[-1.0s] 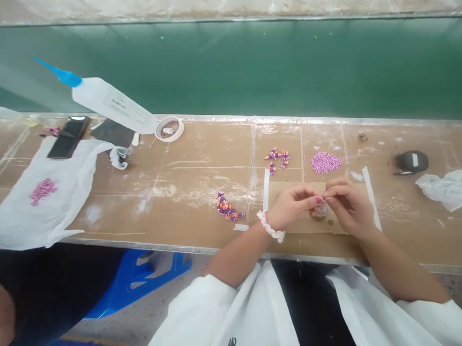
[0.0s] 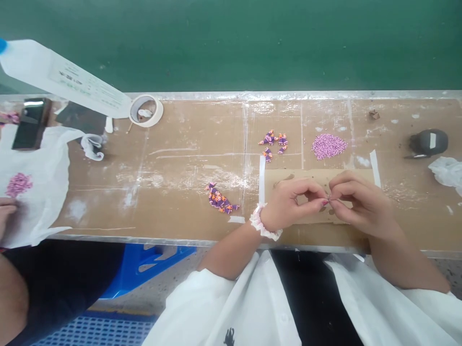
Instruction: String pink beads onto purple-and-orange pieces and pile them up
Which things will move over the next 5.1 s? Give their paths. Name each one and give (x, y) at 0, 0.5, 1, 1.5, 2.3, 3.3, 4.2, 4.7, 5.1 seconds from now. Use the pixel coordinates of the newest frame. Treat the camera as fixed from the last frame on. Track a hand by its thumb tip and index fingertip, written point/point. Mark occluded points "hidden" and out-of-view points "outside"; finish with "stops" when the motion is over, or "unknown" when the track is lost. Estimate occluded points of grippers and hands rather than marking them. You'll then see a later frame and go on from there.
purple-and-orange cone piece: hidden hidden hidden (207, 190) (247, 167) (326, 190) (325, 190) (311, 176) (275, 150)
left hand: (328, 202)/(324, 205) (320, 178)/(311, 184) (319, 178)/(313, 183) (211, 186)/(209, 187) (253, 166)/(251, 167) (335, 190)/(322, 196) (339, 190)/(319, 195) (318, 173)/(305, 179) (280, 147)/(269, 140)
right hand: (329, 197)/(333, 205) (331, 204)/(336, 210) (328, 202)/(333, 209) (336, 198)/(340, 202) (331, 198)/(334, 203) (334, 194)/(339, 203) (331, 196)/(333, 202) (359, 168)/(360, 173) (355, 155)/(349, 152)

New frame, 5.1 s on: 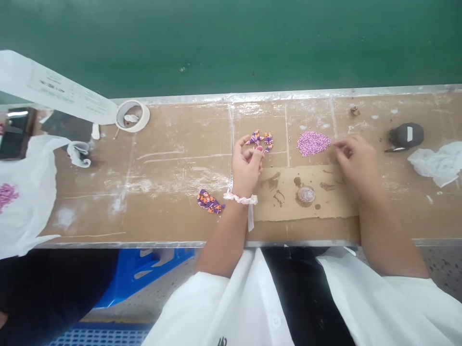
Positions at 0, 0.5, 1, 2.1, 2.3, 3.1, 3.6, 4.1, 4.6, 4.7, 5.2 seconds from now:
small pink bead: hidden (328, 144) (338, 141) (305, 176) (305, 178) (304, 182) (306, 188) (316, 188) (308, 193) (307, 193) (312, 193)
left hand: (264, 147)/(254, 140) (274, 155)/(270, 151) (273, 159)/(272, 157) (304, 179)/(304, 179) (304, 181)/(302, 182) (304, 180)/(300, 186) (306, 184)/(302, 190) (293, 171)/(291, 172) (292, 167)/(290, 171) (290, 167)/(289, 169) (194, 192)/(194, 194)
right hand: (339, 151)/(333, 149) (330, 147)/(326, 148) (339, 139)/(341, 140) (307, 179)/(308, 170) (308, 181)/(308, 179) (306, 184)/(303, 187) (307, 187)/(308, 192) (318, 189)/(323, 197) (310, 196)/(317, 205) (311, 196)/(318, 205) (315, 194)/(322, 202)

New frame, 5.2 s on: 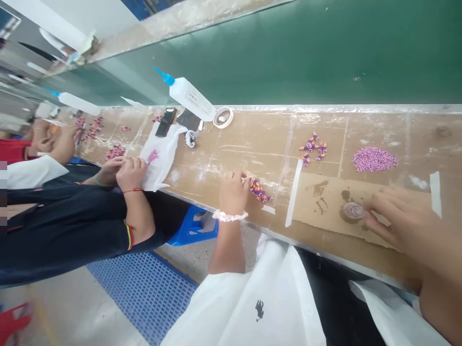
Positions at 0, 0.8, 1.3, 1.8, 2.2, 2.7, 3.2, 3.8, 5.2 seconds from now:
purple-and-orange cone piece: (248, 181) (278, 174) (288, 174) (368, 190) (361, 193) (363, 197) (357, 199) (315, 155) (306, 159)
small pink bead: (362, 207) (366, 204) (367, 203) (379, 195) (364, 199) (367, 204) (365, 205) hidden hidden
left hand: (250, 178)/(249, 180) (277, 175)/(276, 174) (287, 176)/(287, 177) (379, 197)/(368, 195) (369, 194)/(361, 197) (369, 198)/(363, 203) (368, 203)/(358, 205) (320, 157)/(317, 155) (365, 197)/(360, 201)
right hand: (365, 209)/(373, 219) (368, 204)/(377, 217) (371, 204)/(376, 215) (399, 212)/(401, 220) (377, 208)/(381, 216) (373, 207)/(374, 217) (371, 208)/(371, 217) (404, 172)/(398, 168) (364, 196)/(363, 199)

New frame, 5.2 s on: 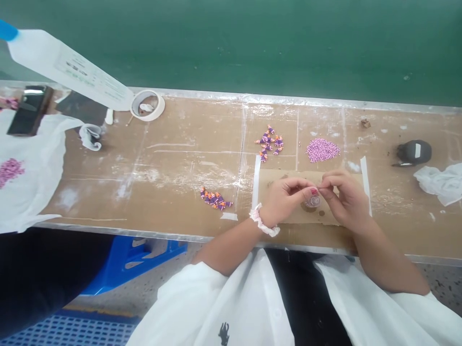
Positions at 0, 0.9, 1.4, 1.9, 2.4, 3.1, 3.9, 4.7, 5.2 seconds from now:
small pink bead: (318, 188) (318, 192) (318, 188) (316, 191) (321, 195) (322, 199) (324, 198) (326, 196) (324, 200)
left hand: (321, 190)/(317, 193) (319, 192)/(316, 195) (310, 191)/(324, 194) (317, 191)/(311, 194) (323, 196)/(315, 197) (326, 201)/(316, 202) (308, 175)/(302, 177) (294, 193)/(292, 191) (204, 191)/(198, 200)
right hand: (320, 188)/(320, 192) (320, 196)/(318, 195) (319, 190)/(319, 196) (319, 194)/(319, 196) (320, 196)/(323, 201) (322, 199)/(326, 204) stops

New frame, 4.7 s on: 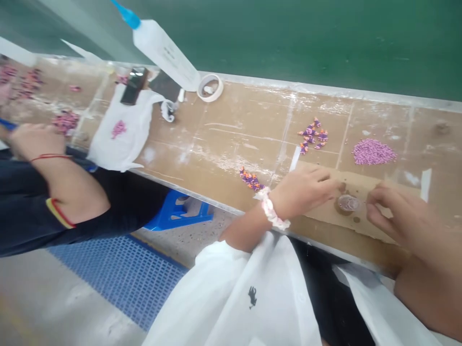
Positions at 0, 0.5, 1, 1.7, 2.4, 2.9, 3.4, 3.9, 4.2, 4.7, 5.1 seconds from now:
purple-and-orange cone piece: (244, 174) (238, 171) (271, 152) (380, 191) (376, 193) (377, 194) (377, 189) (317, 141) (318, 140) (321, 141) (321, 143)
small pink bead: (367, 201) (364, 204) (368, 199) (379, 196) (374, 200) (373, 201) (374, 195) hidden hidden hidden hidden
left hand: (332, 189)/(329, 187) (241, 170)/(236, 176) (276, 143)/(269, 155) (380, 186)/(366, 191) (380, 190)/(366, 190) (379, 193)/(366, 192) (374, 183)/(364, 185) (309, 142)/(308, 138) (311, 143)/(308, 133) (316, 146)/(314, 136) (320, 149)/(318, 140)
right hand: (363, 205)/(370, 210) (363, 206)/(369, 211) (368, 201)/(374, 209) (383, 206)/(387, 212) (375, 200)/(381, 209) (375, 201)/(380, 211) (374, 198)/(379, 202) (409, 167)/(406, 164) (394, 168)/(389, 163) (390, 165)/(387, 163) (390, 163)/(386, 165)

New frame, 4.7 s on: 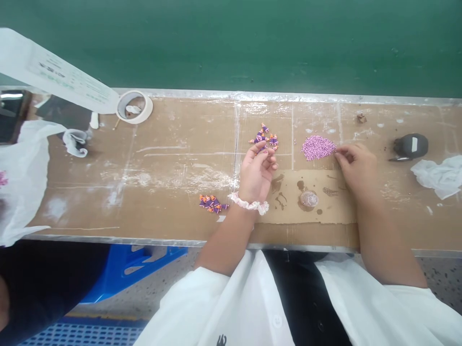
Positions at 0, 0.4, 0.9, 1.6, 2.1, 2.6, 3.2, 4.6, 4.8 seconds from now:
purple-and-orange cone piece: (269, 150) (269, 151) (258, 157) stops
small pink bead: (334, 150) (334, 149) (335, 160) (322, 186) (321, 186) (322, 189) (321, 191) (311, 196) (310, 197)
left hand: (268, 153)/(264, 144) (273, 155)/(269, 147) (307, 172)/(304, 169) (324, 189)/(322, 189) (322, 187)/(320, 191) (322, 190)/(320, 195) (321, 188)/(315, 196) (306, 171)/(303, 178) (304, 170)/(301, 177)
right hand: (337, 155)/(334, 154) (336, 154)/(334, 155) (336, 158)/(338, 162) (322, 188)/(322, 188) (322, 189)/(323, 189) (322, 191)/(323, 192) (320, 192)/(324, 196) (315, 201)/(321, 207) (313, 201)/(318, 208)

